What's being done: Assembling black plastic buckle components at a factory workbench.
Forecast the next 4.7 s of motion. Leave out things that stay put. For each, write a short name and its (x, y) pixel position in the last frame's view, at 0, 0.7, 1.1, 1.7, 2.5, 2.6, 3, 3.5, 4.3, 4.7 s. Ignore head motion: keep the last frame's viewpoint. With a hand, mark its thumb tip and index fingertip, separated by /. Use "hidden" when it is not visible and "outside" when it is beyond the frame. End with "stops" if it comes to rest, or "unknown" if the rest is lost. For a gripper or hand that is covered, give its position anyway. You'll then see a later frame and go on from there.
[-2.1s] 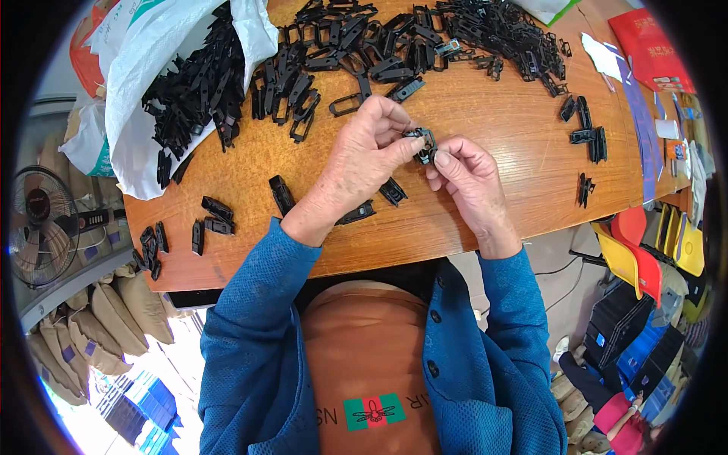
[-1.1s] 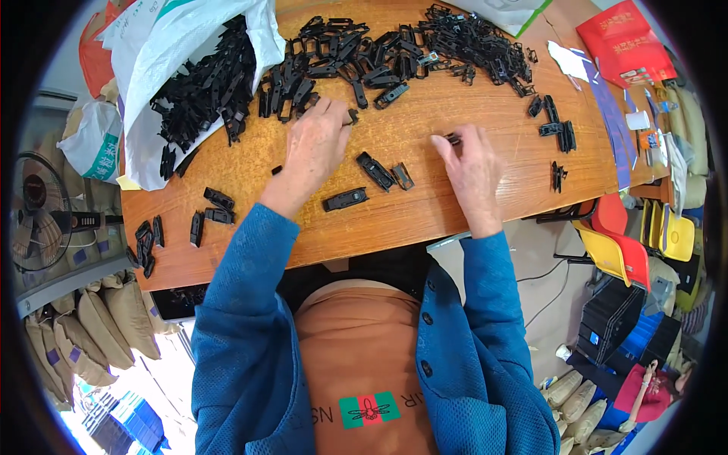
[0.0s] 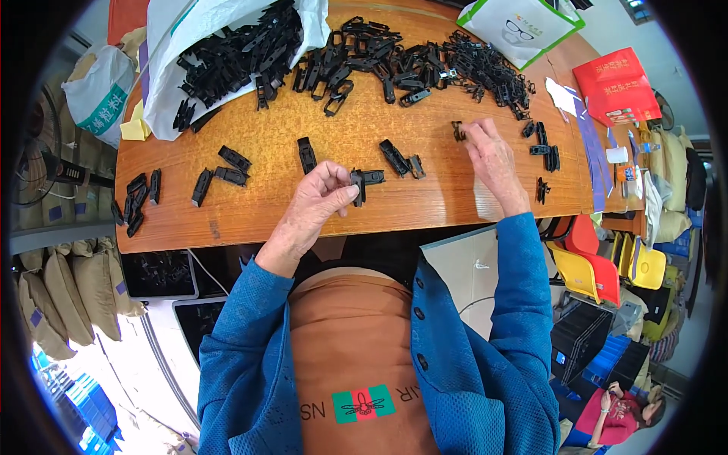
black plastic buckle frame: (358, 188) (354, 192) (353, 185) (339, 172) (342, 169) (338, 166) (315, 176) (344, 198) (382, 188) (392, 178)
small black buckle insert: (458, 131) (458, 136) (425, 138) (347, 172) hidden hidden hidden hidden hidden hidden
black plastic buckle lever: hidden hidden hidden (258, 95) (244, 94) (257, 107) (296, 160) (329, 193) (376, 183) hidden
left hand: (355, 189)/(348, 183) (351, 194)/(347, 175) (352, 192)/(348, 161) (348, 185)/(343, 157) (251, 109)/(242, 86) (259, 121)/(255, 99) (302, 176)/(294, 131) (334, 208)/(331, 182) (390, 194)/(388, 169) (395, 160)/(406, 141)
right hand: (470, 143)/(467, 131) (470, 134)/(473, 129) (427, 150)/(425, 146) (354, 185)/(351, 175) (352, 174)/(347, 161) (349, 167)/(341, 158) (332, 169)/(320, 165) (356, 202)/(351, 195) (396, 198)/(399, 184) (427, 183)/(430, 163)

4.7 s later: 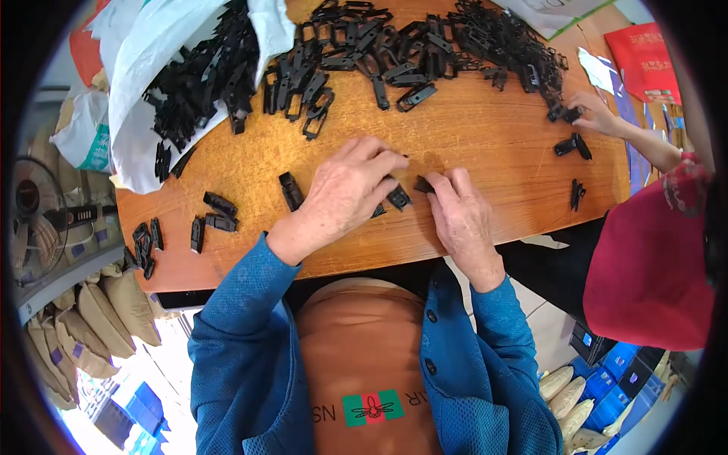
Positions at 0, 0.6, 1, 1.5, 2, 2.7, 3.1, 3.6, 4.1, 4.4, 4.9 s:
black plastic buckle frame: (382, 213) (399, 188) (479, 173) stops
assembled black buckle: (397, 196) (395, 164) (469, 148) (472, 160) stops
small black buckle insert: (424, 184) (438, 191) (479, 195) (457, 206) (399, 187) (359, 194) hidden hidden hidden hidden hidden
black plastic buckle frame: (380, 93) (380, 93) (380, 93) (364, 119) (376, 178) (352, 201) (357, 187) (363, 194) (313, 223) (318, 237) (332, 228)
black plastic buckle lever: hidden hidden hidden hidden hidden (213, 137) (213, 137) (216, 123) (271, 230) (284, 258) (315, 244)
left hand: (386, 185)/(397, 162) (377, 192)/(392, 177) (450, 176)/(467, 153) (350, 121)/(356, 108) (383, 186)/(376, 174) (357, 211)/(349, 198) (340, 185)/(333, 167) (225, 137)/(212, 118) (282, 223)/(285, 196) (296, 244)/(297, 221) (334, 238)/(333, 207)
right hand: (431, 199)/(433, 177) (445, 202)/(449, 197) (487, 204)/(490, 197) (465, 213)/(466, 207) (399, 202)/(398, 198) (368, 212)/(364, 205) (361, 197)/(363, 182) (364, 196)/(356, 181) (326, 225)/(320, 207) (338, 233)/(332, 219) (355, 228)/(350, 219)

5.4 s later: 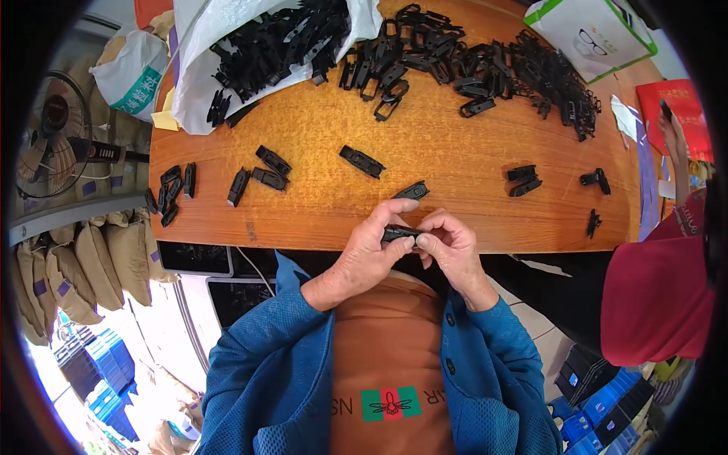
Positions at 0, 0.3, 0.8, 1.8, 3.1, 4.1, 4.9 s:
assembled black buckle: (411, 192) (411, 192) (371, 195) hidden hidden hidden hidden
black plastic buckle frame: (400, 234) (401, 217) hidden hidden hidden hidden hidden
black plastic buckle frame: hidden hidden hidden (445, 100) (418, 176) (389, 234) (374, 220)
small black buckle insert: hidden hidden (542, 104) (536, 102) (485, 161) (393, 232) hidden
left hand: (412, 243)/(412, 205) (407, 221)/(404, 197) (348, 169)/(357, 141) (443, 113)/(432, 105) (400, 174)/(406, 173) (380, 209)/(403, 195) (371, 188)/(376, 207)
right hand: (419, 237)/(420, 231) (412, 234)/(415, 198) (373, 205)/(372, 174) (539, 111)/(546, 105) (496, 170)/(499, 154) (418, 238)/(411, 237) (401, 224)/(389, 211)

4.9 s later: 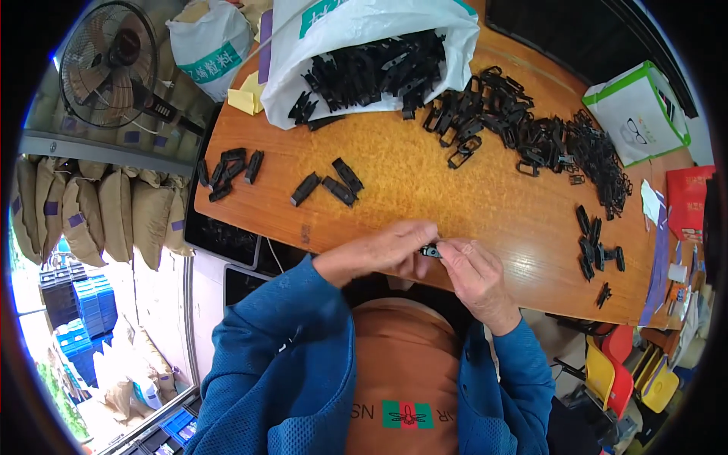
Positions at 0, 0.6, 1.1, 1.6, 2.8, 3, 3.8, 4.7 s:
black plastic buckle frame: (430, 250) (438, 235) (431, 227) (435, 241) (450, 237) (465, 220) stops
black plastic buckle lever: hidden (368, 106) (408, 209) (424, 235) (445, 234) hidden hidden hidden
black plastic buckle frame: (528, 168) (528, 168) (528, 168) (528, 168) (528, 168) (528, 168) (503, 178) (474, 211)
small black buckle insert: (577, 180) (577, 180) (577, 180) (577, 180) (577, 180) (577, 180) (554, 179) (478, 210)
left hand: (434, 222)/(430, 240) (379, 110)/(363, 101) (408, 220)/(412, 201) (415, 241)/(436, 223) (459, 246)/(466, 225) (494, 196)/(496, 184) (496, 189)/(502, 167) (478, 222)/(480, 208)
right hand: (449, 260)/(444, 246) (448, 243)/(447, 232) (444, 233)/(441, 219) (448, 248)/(444, 237) (472, 239)/(476, 234) (568, 193)/(571, 185) (554, 189)/(557, 185) (481, 229)/(483, 212)

